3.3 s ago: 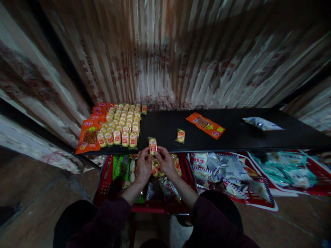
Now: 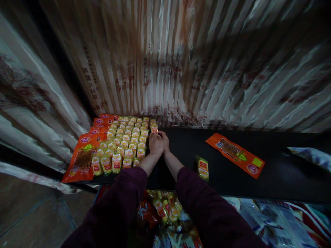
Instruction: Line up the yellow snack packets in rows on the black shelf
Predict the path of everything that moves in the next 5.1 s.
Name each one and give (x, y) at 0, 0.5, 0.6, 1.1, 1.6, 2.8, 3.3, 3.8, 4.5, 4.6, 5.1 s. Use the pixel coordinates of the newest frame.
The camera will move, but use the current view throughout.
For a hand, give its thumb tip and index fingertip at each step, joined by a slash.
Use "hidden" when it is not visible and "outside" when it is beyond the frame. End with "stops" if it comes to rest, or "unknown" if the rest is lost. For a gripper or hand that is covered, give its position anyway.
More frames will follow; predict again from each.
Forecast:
left hand: (156, 136)/(157, 134) (158, 133)/(161, 131) (159, 134)/(162, 131) (163, 134)/(163, 130) (156, 135)/(157, 133) (166, 231)/(170, 216) (151, 228)/(154, 216) unknown
right hand: (156, 137)/(157, 134) (155, 135)/(156, 133) (154, 136)/(155, 133) (155, 136)/(155, 133) (157, 137)/(157, 133) (167, 228)/(161, 210) (170, 222)/(163, 213) (164, 217)/(159, 210) (163, 217)/(160, 203) (164, 218)/(161, 203) (165, 223)/(163, 203)

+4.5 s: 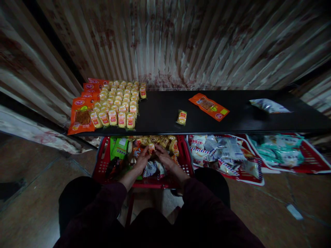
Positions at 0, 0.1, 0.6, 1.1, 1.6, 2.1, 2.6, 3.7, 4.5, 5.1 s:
right hand: (153, 151)/(152, 145) (154, 151)/(152, 145) (154, 150)/(153, 142) (156, 151)/(156, 140) (155, 152)/(154, 142) (151, 154)/(151, 144) (152, 153)/(151, 145) (154, 153)/(152, 146) (154, 153)/(154, 145) (157, 149)/(155, 142)

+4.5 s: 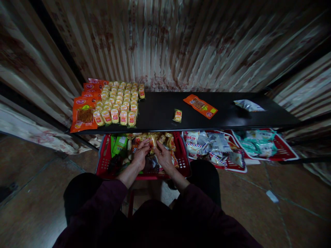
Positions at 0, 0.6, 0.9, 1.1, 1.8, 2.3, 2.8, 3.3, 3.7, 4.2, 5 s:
yellow snack packet with red label: (153, 142) (154, 139) (154, 137) (155, 134) (154, 125) (151, 106) (147, 97) (144, 93) stops
left hand: (150, 147)/(150, 140) (151, 147)/(152, 138) (152, 146)/(153, 137) (153, 145)/(154, 135) (153, 135)/(153, 125) (153, 114)/(152, 107) (150, 103)/(148, 99) (148, 98)/(147, 95) (147, 98)/(148, 95) (153, 94)/(150, 92) (150, 97)/(149, 93)
right hand: (155, 147)/(154, 140) (157, 143)/(155, 138) (158, 141)/(156, 136) (159, 140)/(157, 135) (159, 130)/(157, 126) (153, 111)/(152, 108) (149, 102)/(148, 99) (147, 99)/(146, 95) (146, 101)/(145, 97) stops

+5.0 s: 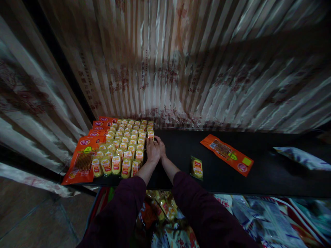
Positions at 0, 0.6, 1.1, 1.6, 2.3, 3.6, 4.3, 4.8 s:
left hand: (158, 140)/(157, 135) (153, 145)/(153, 139) (154, 145)/(153, 140) (157, 160)/(158, 153) (161, 228)/(166, 220) (174, 228)/(175, 210) (159, 204)/(158, 195) (159, 210)/(158, 210)
right hand: (153, 143)/(152, 138) (154, 143)/(152, 137) (154, 145)/(154, 138) (158, 158)/(155, 150) (167, 226)/(161, 212) (176, 211)/(174, 212) (176, 212)/(173, 212) (177, 212)/(176, 210)

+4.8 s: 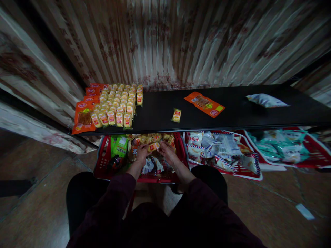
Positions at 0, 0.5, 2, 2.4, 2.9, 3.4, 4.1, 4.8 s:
left hand: (149, 145)/(148, 145) (152, 150)/(150, 146) (151, 151)/(149, 146) (151, 150)/(150, 147) (154, 147)/(150, 148) (147, 148)/(149, 148) (151, 152)/(150, 149) (152, 154)/(152, 149)
right hand: (160, 142)/(160, 143) (158, 145)/(158, 142) (156, 149)/(157, 144) (157, 149)/(156, 144) (157, 149)/(155, 145) (157, 149)/(155, 145) (157, 153)/(156, 148) (157, 150)/(156, 145)

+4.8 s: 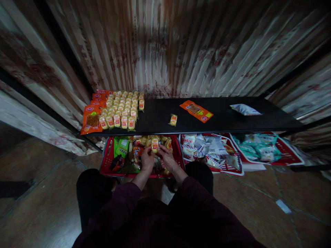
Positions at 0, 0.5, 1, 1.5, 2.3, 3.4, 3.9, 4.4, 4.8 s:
yellow snack packet with red label: (155, 145) (155, 135) (151, 122) (148, 114) (145, 111) (144, 106) stops
left hand: (153, 153)/(153, 148) (154, 143)/(154, 139) (148, 130)/(148, 127) (145, 123)/(146, 117) (144, 118)/(145, 112) (144, 109)/(144, 108) (145, 107)/(144, 106) stops
right hand: (158, 149)/(157, 144) (157, 139)/(156, 134) (152, 125)/(152, 122) (149, 117)/(149, 114) (147, 115)/(147, 112) (144, 111)/(145, 107) unknown

